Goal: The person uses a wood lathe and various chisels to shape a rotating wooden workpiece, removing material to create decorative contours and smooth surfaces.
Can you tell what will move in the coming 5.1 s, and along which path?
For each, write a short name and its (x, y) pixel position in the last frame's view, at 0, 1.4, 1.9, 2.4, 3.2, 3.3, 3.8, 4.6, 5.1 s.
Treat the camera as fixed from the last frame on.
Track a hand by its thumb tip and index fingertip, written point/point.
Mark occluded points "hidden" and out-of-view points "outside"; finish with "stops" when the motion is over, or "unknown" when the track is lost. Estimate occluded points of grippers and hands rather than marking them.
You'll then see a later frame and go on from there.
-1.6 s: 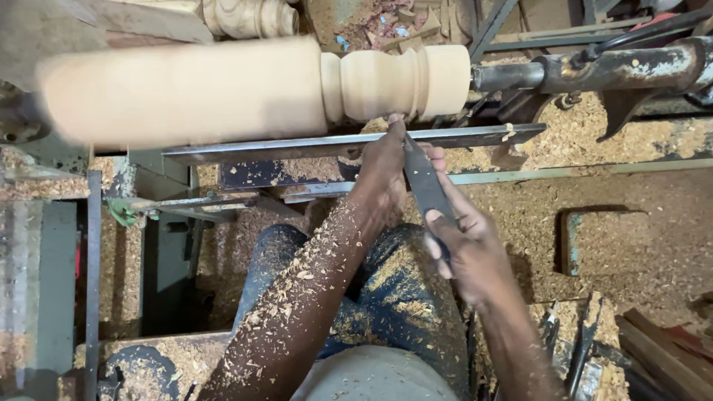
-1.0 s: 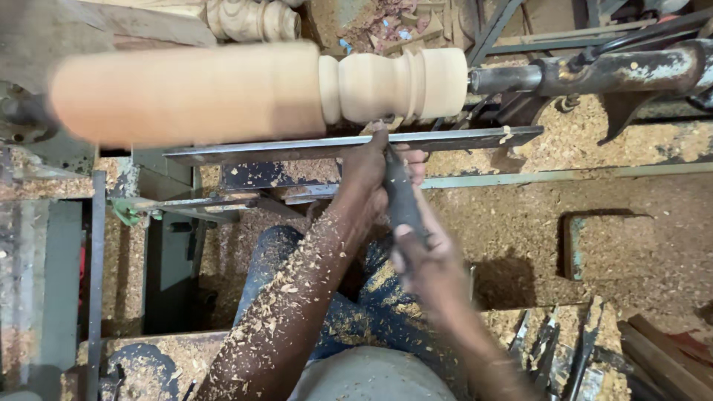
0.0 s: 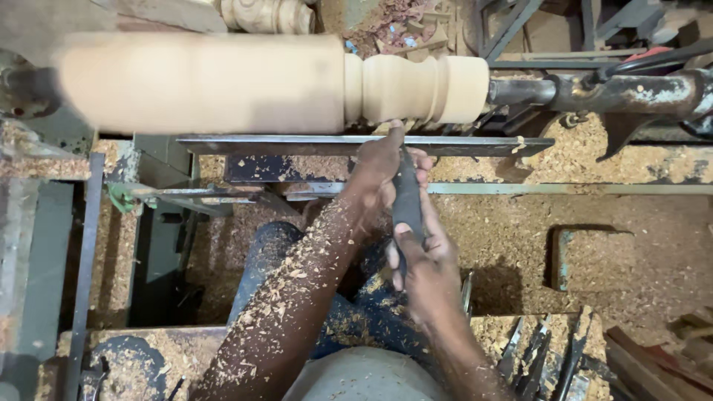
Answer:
flat dark steel chisel: (407, 198) (413, 192) (507, 269) (640, 358) (474, 219) (456, 201) (440, 189) (461, 192) (430, 197)
left hand: (396, 122)/(420, 155) (382, 114)/(410, 135) (424, 96)/(423, 61) (459, 118)/(453, 84) (468, 144)/(488, 167) (443, 122)/(472, 147) (454, 110)/(469, 149) (434, 106)/(458, 130) (451, 122)/(451, 134)
right hand: (399, 228)/(421, 182) (405, 219)/(418, 171) (504, 300)/(525, 255) (625, 386)/(656, 362) (474, 255)/(498, 204) (460, 230)/(479, 183) (425, 211)/(466, 167) (454, 208)/(468, 161) (416, 217)/(472, 168)

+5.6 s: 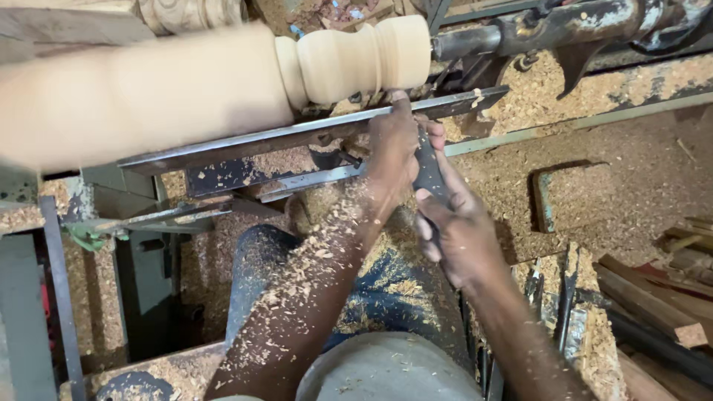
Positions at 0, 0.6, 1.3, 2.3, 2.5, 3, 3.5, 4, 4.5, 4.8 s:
flat dark steel chisel: (429, 176) (421, 183) (412, 172) (414, 173) (404, 167) (422, 174) (412, 171) (424, 166) (433, 161) (443, 172)
left hand: (400, 91)/(426, 118) (394, 105)/(420, 130) (386, 97)/(406, 116) (387, 95)/(408, 120) (392, 99)/(410, 109) (398, 98)/(420, 124) (411, 98)/(419, 111) (398, 95)/(415, 105) (384, 90)/(410, 100) (399, 100)/(423, 119)
right hand: (419, 195)/(438, 144) (416, 210)/(433, 158) (412, 192)/(414, 153) (411, 196)/(418, 149) (394, 192)/(416, 137) (415, 198)/(429, 148) (398, 192)/(430, 138) (422, 181)/(427, 132) (440, 185)/(430, 133) (440, 198)/(443, 142)

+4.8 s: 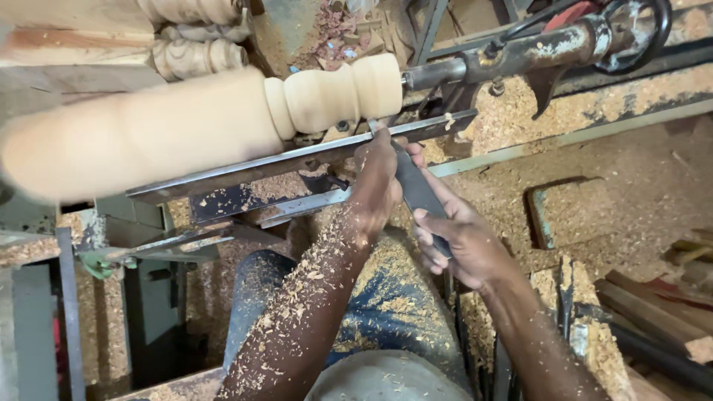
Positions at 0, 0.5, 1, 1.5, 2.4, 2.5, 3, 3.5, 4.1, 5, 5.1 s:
flat dark steel chisel: (416, 189) (396, 189) (526, 271) (581, 362) (566, 384) stops
long round steel gouge: (565, 310) (565, 310) (565, 310) (565, 310) (565, 310) (565, 310) (565, 310) (565, 310) (587, 317) (598, 293) (554, 269)
left hand: (379, 126)/(403, 141) (382, 112)/(401, 136) (351, 129)/(339, 114) (282, 156)/(271, 155) (375, 230)/(369, 219) (371, 232)/(366, 218) (367, 233)/(364, 201) (461, 326)/(482, 254) (356, 257)/(343, 230) (496, 266)/(471, 234) (527, 223)/(509, 210)
right hand: (415, 214)/(418, 161) (383, 216)/(413, 160) (525, 298)/(526, 272) (576, 378)/(566, 378) (301, 345)/(298, 286) (331, 338)/(343, 257) (328, 379)/(359, 302) (420, 231)/(414, 223) (571, 329)/(577, 336) (587, 314)/(592, 309) (548, 296)/(553, 286)

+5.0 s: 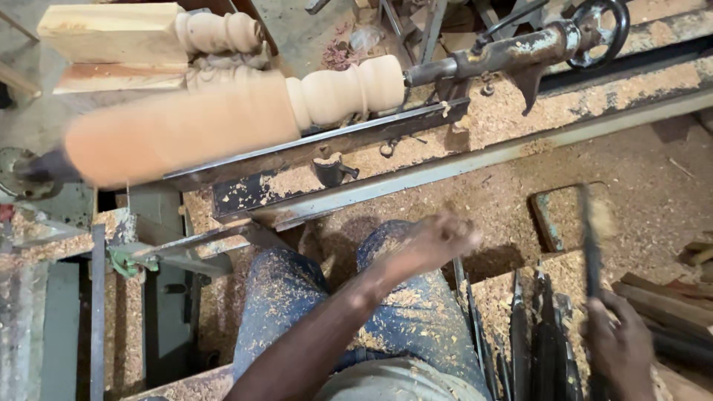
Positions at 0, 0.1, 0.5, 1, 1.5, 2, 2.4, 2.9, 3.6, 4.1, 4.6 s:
long round steel gouge: (593, 278) (542, 252) (428, 220) (414, 216) (413, 235) (408, 225) (411, 226) (419, 234) (427, 216) (425, 213) (429, 222)
left hand: (477, 236)/(458, 219) (497, 197)/(486, 195) (405, 122)/(430, 137) (399, 110)/(417, 138) (411, 125)/(423, 140) (407, 118)/(419, 133) (412, 118)/(424, 135) (408, 115)/(421, 134) (402, 118)/(421, 139) (408, 120)/(423, 137) (414, 128)/(428, 137)
right hand: (588, 301)/(594, 299) (543, 280)/(548, 274) (447, 285)/(445, 256) (428, 281)/(434, 253) (423, 283)/(430, 257) (420, 284)/(429, 254) (421, 278)/(429, 249) (429, 284)/(441, 256) (434, 281)/(440, 254) (433, 276)/(438, 250) (437, 273)/(444, 250)

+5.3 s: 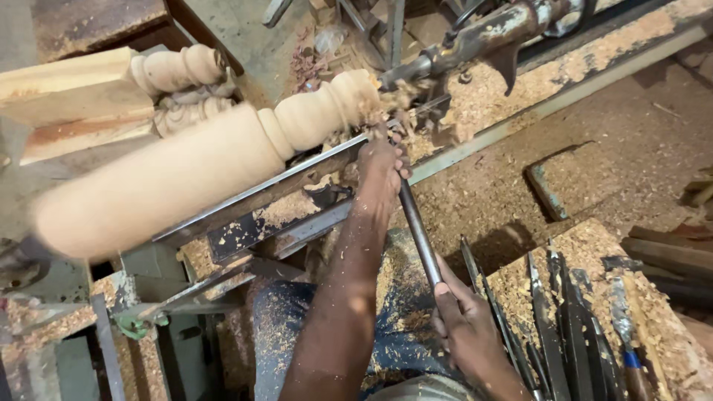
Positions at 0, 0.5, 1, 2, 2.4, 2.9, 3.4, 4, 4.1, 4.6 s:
right hand: (434, 289)/(436, 256) (432, 282)/(436, 254) (443, 290)/(448, 259) (437, 277)/(441, 248) (443, 291)/(444, 254) (445, 288)/(449, 250) (450, 280)/(450, 248) (442, 289)/(444, 251) (441, 286)/(442, 248) (428, 278)/(434, 248)

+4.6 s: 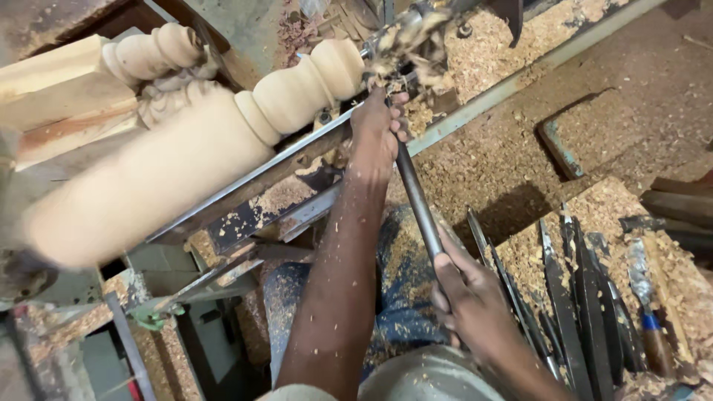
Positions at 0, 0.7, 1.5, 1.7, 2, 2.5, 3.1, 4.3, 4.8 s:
left hand: (378, 86)/(402, 98) (363, 95)/(386, 102) (368, 89)/(389, 98) (369, 84)/(392, 96) (376, 82)/(398, 95) (378, 79)/(398, 93) (368, 87)/(391, 96) (355, 87)/(385, 95) (347, 94)/(381, 103)
right hand: (433, 261)/(439, 226) (450, 269)/(446, 225) (439, 261)/(443, 224) (441, 259)/(445, 224) (434, 257)/(438, 222) (432, 257)/(437, 226) (430, 254)/(434, 218) (449, 254)/(446, 219) (460, 251)/(454, 228)

